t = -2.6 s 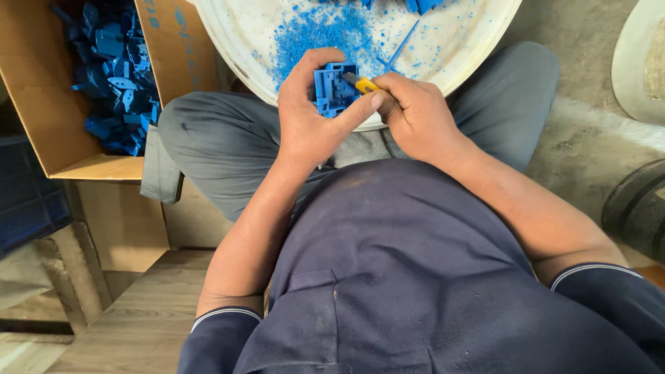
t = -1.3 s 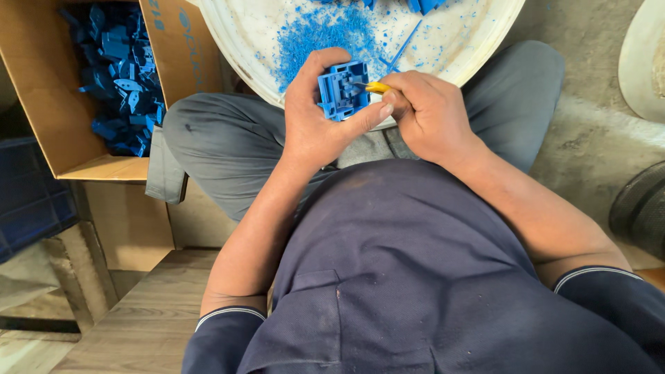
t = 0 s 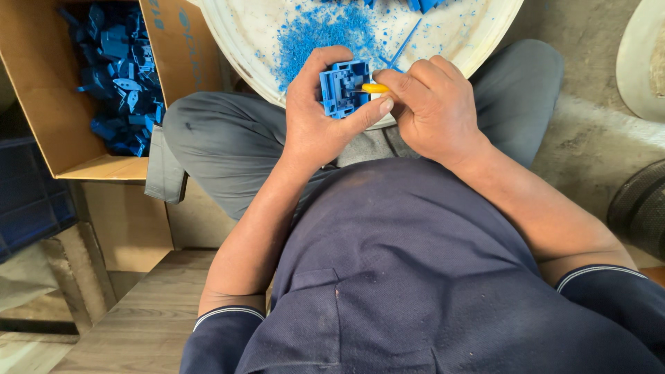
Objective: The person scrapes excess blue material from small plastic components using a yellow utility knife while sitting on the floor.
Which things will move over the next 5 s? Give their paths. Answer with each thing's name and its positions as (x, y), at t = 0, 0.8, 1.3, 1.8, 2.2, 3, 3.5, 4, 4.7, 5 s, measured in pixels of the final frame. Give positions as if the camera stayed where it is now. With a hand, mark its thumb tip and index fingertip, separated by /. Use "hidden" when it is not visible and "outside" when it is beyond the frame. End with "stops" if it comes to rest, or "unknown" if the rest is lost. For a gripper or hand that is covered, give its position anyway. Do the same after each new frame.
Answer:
yellow utility knife: (376, 89) (375, 103) (387, 102) (383, 107) (380, 106) (377, 101) (377, 107) (415, 70) (410, 83) (404, 83)
blue plastic housing: (345, 89) (351, 96) (351, 95) (351, 100) (350, 99) (351, 96) (351, 97) (335, 99) (353, 111) (351, 106)
left hand: (386, 104)/(351, 62) (374, 122)/(368, 75) (373, 126)/(364, 81) (372, 135)/(368, 86) (377, 125)/(367, 80) (381, 124)/(368, 72) (379, 129)/(368, 74) (347, 117)/(332, 77) (376, 139)/(348, 85) (380, 135)/(351, 84)
right hand: (388, 99)/(380, 80) (380, 106)/(381, 106) (382, 112)/(387, 92) (377, 120)/(390, 100) (379, 115)/(387, 96) (381, 105)/(390, 102) (379, 113)/(388, 104) (426, 72)/(403, 79) (388, 107)/(388, 82) (386, 103)/(383, 86)

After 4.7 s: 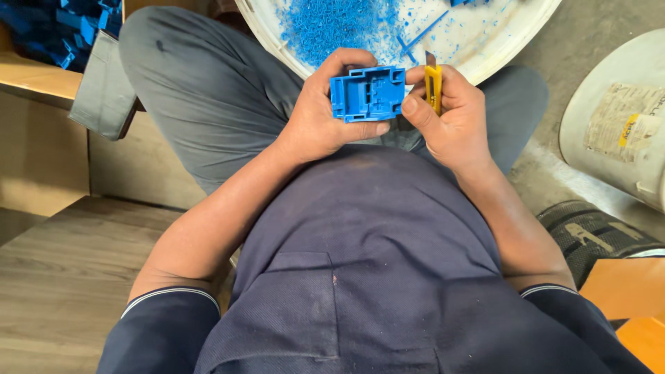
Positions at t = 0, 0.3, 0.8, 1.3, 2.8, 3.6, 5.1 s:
yellow utility knife: (433, 85) (428, 83) (429, 88) (412, 90) (400, 93) (406, 91) (411, 85)
blue plastic housing: (368, 95) (367, 89) (367, 94) (371, 86) (364, 65) (356, 97) (356, 98)
left hand: (385, 131)/(372, 66) (389, 128)/(371, 66) (383, 131)/(373, 72) (387, 112)/(374, 50) (363, 45)/(364, 9) (361, 32)/(372, 61) (360, 42)/(363, 50)
right hand: (407, 102)/(408, 78) (407, 98)/(402, 80) (401, 102)/(405, 83) (383, 105)/(396, 84) (386, 78)/(371, 91) (370, 114)/(393, 88) (369, 110)/(402, 94)

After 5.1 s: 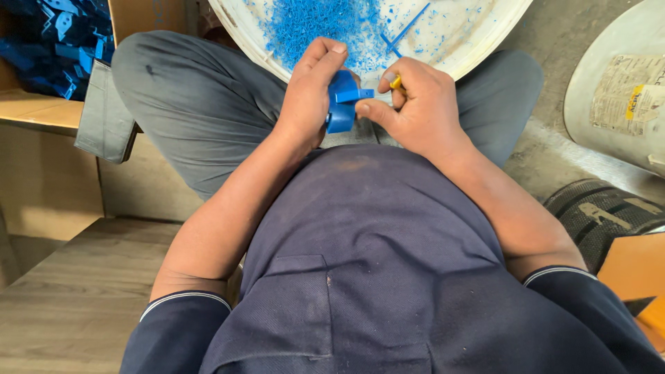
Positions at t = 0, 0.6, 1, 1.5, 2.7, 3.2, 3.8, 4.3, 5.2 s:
yellow utility knife: (395, 82) (387, 91) (385, 99) (402, 89) (399, 89) (402, 56) (400, 55) (386, 63) (362, 78)
blue plastic housing: (344, 100) (345, 93) (346, 93) (169, 10) hidden hidden hidden hidden hidden
blue plastic housing: hidden hidden hidden hidden (377, 55) (356, 66) (349, 64) (326, 52) (339, 88)
left hand: (340, 45)/(345, 52) (362, 114)/(338, 45) (360, 110)/(334, 45) (156, 16)/outside (350, 57)/(342, 34) (356, 64)/(356, 45) (344, 50)/(340, 38) (311, 27)/(313, 24) (338, 31)/(335, 29)
right hand: (356, 111)/(388, 91) (348, 120)/(383, 92) (349, 120)/(384, 102) (375, 102)/(391, 92) (386, 85)/(391, 69) (376, 63)/(377, 42) (383, 53)/(390, 55) (411, 41)/(396, 19) (327, 128)/(356, 76)

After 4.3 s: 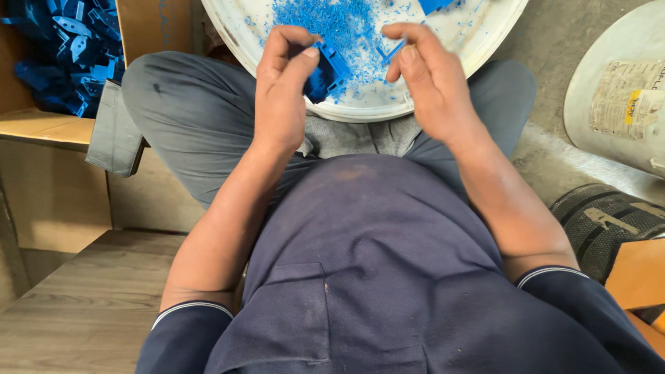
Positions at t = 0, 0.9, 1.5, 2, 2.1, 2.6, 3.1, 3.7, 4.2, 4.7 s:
yellow utility knife: (383, 81) (360, 95) (359, 98) (359, 100) (359, 102) (362, 97) (361, 113) (362, 113) (372, 99) (378, 81)
blue plastic housing: (325, 71) (339, 104) (341, 104) (342, 104) (342, 104) (344, 102) (344, 98) (344, 98) (345, 90) (351, 87)
left hand: (310, 48)/(312, 45) (337, 50)/(334, 49) (341, 51)/(337, 49) (343, 51)/(339, 50) (344, 51)/(340, 49) (346, 51)/(343, 49) (345, 48)/(342, 48) (346, 45)/(340, 47) (336, 39)/(336, 47) (335, 50)/(331, 75)
right hand: (407, 59)/(392, 38) (327, 142)/(354, 93) (327, 140)/(356, 95) (327, 140)/(357, 100) (327, 139)/(361, 101) (328, 136)/(361, 97) (327, 133)/(366, 114) (325, 130)/(370, 115) (339, 113)/(369, 103) (338, 127)/(374, 83)

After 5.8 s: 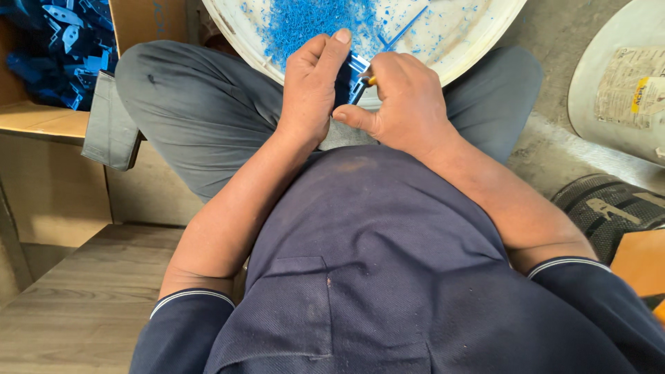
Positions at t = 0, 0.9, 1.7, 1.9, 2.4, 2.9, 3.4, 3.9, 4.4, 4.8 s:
yellow utility knife: (371, 80) (375, 89) (377, 76) (376, 77) (375, 86) (351, 89) (344, 91) stops
blue plastic housing: (350, 80) (347, 72) (348, 53) (347, 55) (344, 57) (333, 80) stops
left hand: (342, 34)/(338, 68) (335, 29)/(332, 57) (342, 69)/(337, 66) (343, 70)/(336, 65) (346, 64)/(338, 65) (307, 24)/(320, 55) (316, 30)/(320, 60) stops
right hand: (331, 120)/(374, 83) (344, 92)/(384, 97) (339, 91)/(377, 83) (340, 92)/(378, 86) (357, 81)/(376, 90) (354, 82)/(353, 86) (345, 90)/(347, 84) stops

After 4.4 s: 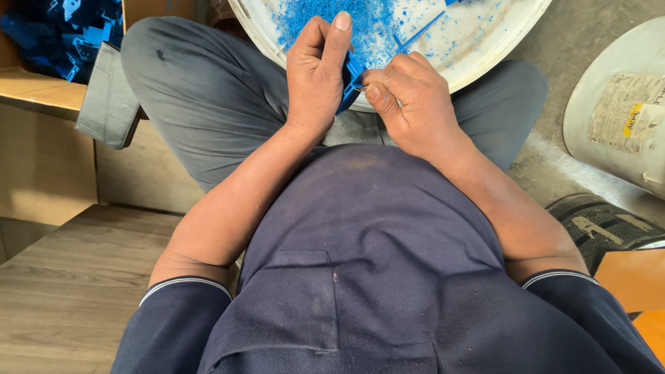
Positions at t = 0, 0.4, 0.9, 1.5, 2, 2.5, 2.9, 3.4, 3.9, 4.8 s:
yellow utility knife: (362, 88) (363, 88) (360, 89) (391, 66) (391, 74) (388, 77) (384, 82) (378, 92) (383, 88) (382, 98)
left hand: (342, 23)/(341, 56) (343, 22)/(341, 55) (345, 23)/(340, 57) (366, 30)/(357, 41) (367, 34)/(358, 59) (370, 35)/(360, 58) (368, 33)/(358, 58) (361, 18)/(352, 50) (365, 22)/(355, 54) (353, 15)/(348, 46)
right hand: (364, 88)/(365, 83) (365, 87)/(364, 83) (360, 89)/(363, 77) (392, 62)/(387, 54) (351, 124)/(385, 73) (349, 124)/(384, 77) (350, 121)/(384, 81) (345, 124)/(379, 96) (347, 119)/(387, 93) (345, 113)/(387, 101)

